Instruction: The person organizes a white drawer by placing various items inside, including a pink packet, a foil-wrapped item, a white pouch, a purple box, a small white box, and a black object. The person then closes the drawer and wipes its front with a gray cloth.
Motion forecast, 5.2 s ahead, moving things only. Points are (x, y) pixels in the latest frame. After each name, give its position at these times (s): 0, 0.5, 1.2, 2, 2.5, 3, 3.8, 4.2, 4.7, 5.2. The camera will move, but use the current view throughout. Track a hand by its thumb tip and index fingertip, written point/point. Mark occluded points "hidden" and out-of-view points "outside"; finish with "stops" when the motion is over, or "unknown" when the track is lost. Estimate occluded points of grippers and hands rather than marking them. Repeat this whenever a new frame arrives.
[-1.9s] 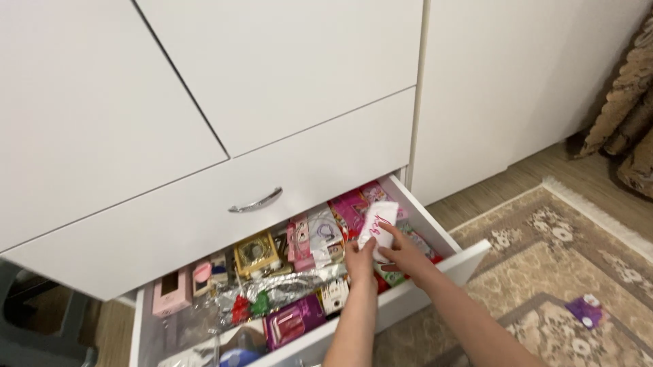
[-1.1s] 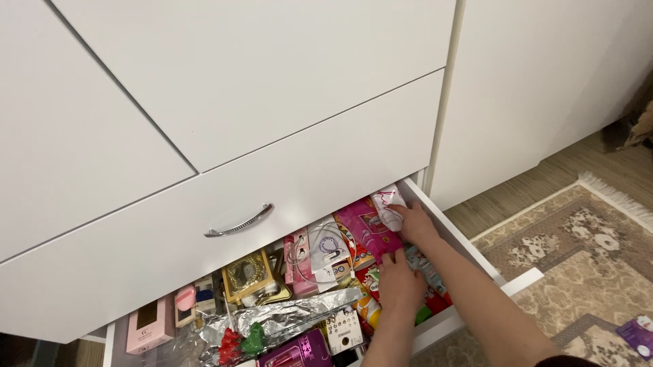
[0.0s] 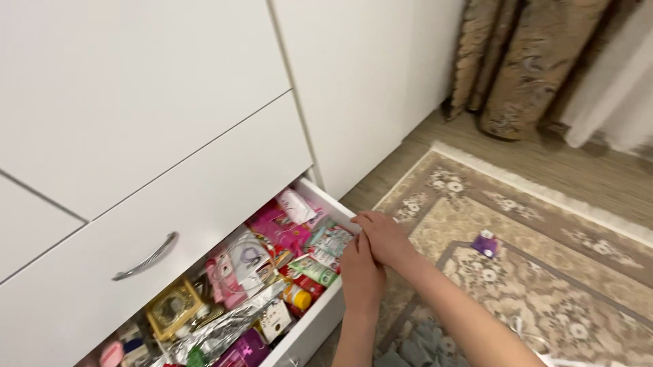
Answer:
small purple packet: (486, 244) (486, 244) (485, 234) (476, 238) (441, 243) (349, 250) (317, 258) (313, 258) (335, 250) (335, 250)
left hand: (375, 255)/(365, 231) (467, 286)/(458, 261) (501, 266)/(492, 238) (474, 237)/(477, 242) (433, 253)/(434, 250) (345, 272)/(340, 258) (327, 267)/(324, 269) (330, 266)/(325, 260) (434, 296)/(427, 270) outside/(588, 336)
right hand: (363, 233)/(356, 220) (485, 267)/(478, 248) (491, 260)/(488, 242) (491, 241)/(487, 235) (464, 241)/(455, 231) (362, 257)/(355, 239) (330, 249)/(322, 241) (329, 252)/(325, 245) (436, 287)/(440, 262) (596, 355)/(611, 341)

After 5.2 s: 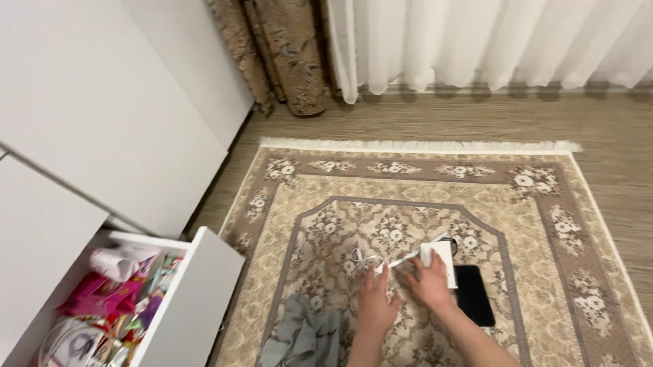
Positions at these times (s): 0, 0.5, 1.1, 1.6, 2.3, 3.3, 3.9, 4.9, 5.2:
white jewelry card: (439, 261) (430, 257) (386, 251) (289, 284) (138, 343) (123, 344) outside outside outside
black sunglasses: (450, 246) (441, 238) (385, 223) (275, 256) (168, 335) (80, 334) (105, 317) outside outside
left hand: (398, 296)/(385, 264) (444, 300)/(422, 276) (384, 268)/(367, 265) (286, 301)/(279, 292) outside outside outside outside outside
right hand: (405, 273)/(411, 256) (432, 275)/(432, 265) (398, 269)/(395, 259) (306, 301)/(304, 281) (205, 329)/(200, 307) (148, 344)/(139, 325) (154, 307)/(145, 294) (97, 326)/(81, 311) outside/(72, 362)

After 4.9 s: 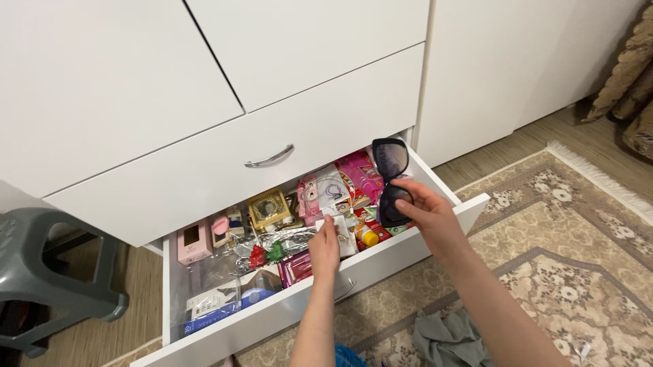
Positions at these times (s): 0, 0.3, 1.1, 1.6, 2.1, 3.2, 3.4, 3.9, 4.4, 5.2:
white jewelry card: (339, 236) (331, 232) (329, 231) (302, 201) stops
black sunglasses: (393, 182) (350, 209) (355, 214) (360, 217) (359, 221) (330, 195) stops
white drawer: (311, 257) (311, 257) (311, 257) (311, 257) (311, 257) (305, 254) (310, 251) (304, 243) (300, 233) (296, 235)
left hand: (327, 217)/(335, 225) (330, 222)/(347, 232) (352, 232)/(345, 216) (351, 235)/(350, 224) (346, 263)/(334, 266) (273, 299)/(241, 271) (278, 293)/(247, 268) (269, 272)/(243, 247) (268, 252)/(250, 238) (332, 311)/(329, 296)
right hand: (400, 205)/(394, 184) (359, 225)/(353, 208) (363, 228)/(359, 214) (368, 228)/(368, 220) (369, 240)/(371, 235) (365, 250)/(372, 221) (368, 239)/(376, 211) (358, 224)/(365, 198) (353, 211)/(360, 188) (400, 277)/(401, 253)

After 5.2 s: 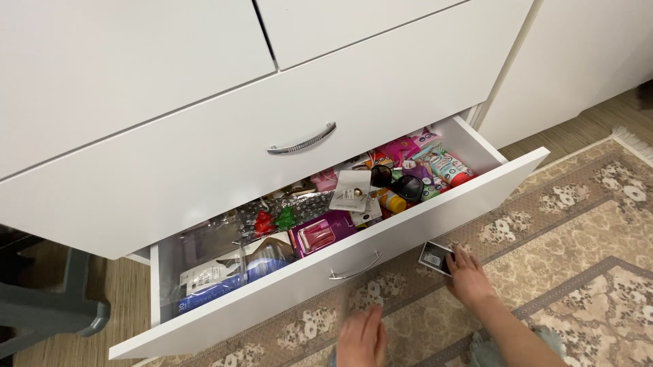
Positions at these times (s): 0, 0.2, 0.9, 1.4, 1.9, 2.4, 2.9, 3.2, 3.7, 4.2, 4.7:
small framed picture magnet: (437, 258) (436, 257) (428, 315) (368, 300) (272, 227) (303, 238) (296, 251) stops
white drawer: (329, 232) (329, 232) (329, 232) (329, 232) (329, 232) (329, 232) (329, 232) (331, 240) (329, 232) (326, 210) (324, 205)
left hand: (381, 327)/(377, 309) (382, 340)/(380, 324) (394, 354)/(388, 336) (363, 322)/(364, 308) (252, 227)/(250, 210) (283, 230)/(288, 221) (286, 229)/(286, 225) (291, 290)/(278, 265) (272, 304)/(258, 264) (271, 273)/(252, 235) (271, 264)/(249, 223)
right hand: (448, 280)/(448, 252) (452, 280)/(446, 254) (441, 328)/(442, 321) (386, 306)/(379, 300) (313, 216)/(304, 199) (327, 232)/(333, 232) (314, 233)/(325, 241) (349, 256)/(347, 225) (375, 254)/(363, 213) (367, 228)/(352, 187) (369, 228)/(354, 184)

